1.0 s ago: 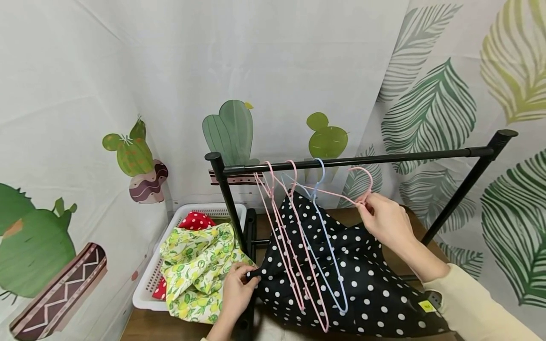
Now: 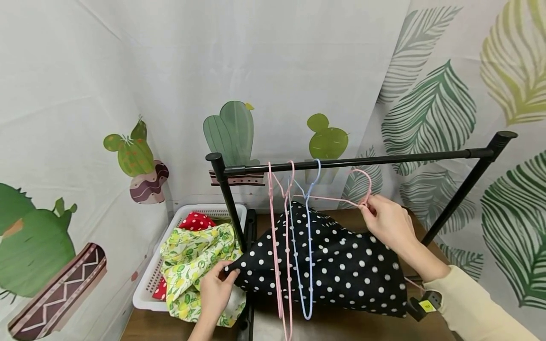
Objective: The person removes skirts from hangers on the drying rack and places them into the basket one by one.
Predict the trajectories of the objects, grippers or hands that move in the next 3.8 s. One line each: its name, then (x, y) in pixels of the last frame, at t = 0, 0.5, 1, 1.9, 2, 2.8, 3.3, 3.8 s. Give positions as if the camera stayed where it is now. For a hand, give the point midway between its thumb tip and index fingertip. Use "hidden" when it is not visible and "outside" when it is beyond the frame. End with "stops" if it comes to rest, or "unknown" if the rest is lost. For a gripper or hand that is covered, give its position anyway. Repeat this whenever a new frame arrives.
black polka dot skirt: (322, 265) (314, 265) (273, 280) (260, 277) (256, 275) (228, 272) (214, 270) (196, 272)
pink wire hanger: (357, 210) (366, 210) (366, 211) (355, 208) (353, 207) (343, 204) stops
left hand: (238, 268) (230, 260) (216, 255) (198, 239) (194, 236) (164, 223) (138, 227) (117, 219)
right hand: (367, 210) (377, 209) (375, 204) (365, 196) (363, 194) (355, 192) stops

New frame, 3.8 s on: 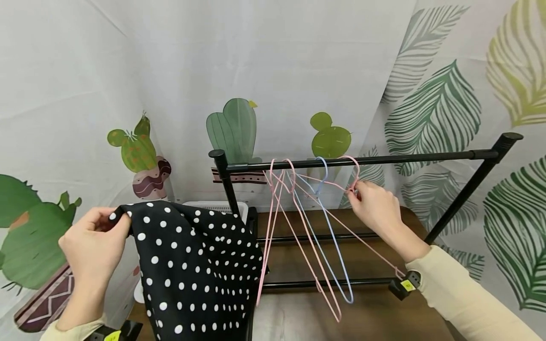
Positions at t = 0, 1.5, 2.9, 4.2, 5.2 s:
black polka dot skirt: (198, 268) hidden (207, 267) (213, 271) (210, 265)
pink wire hanger: (343, 204) (342, 204) (343, 205) (345, 207) (349, 214)
right hand: (356, 195) (356, 197) (353, 198) (356, 199) (360, 205)

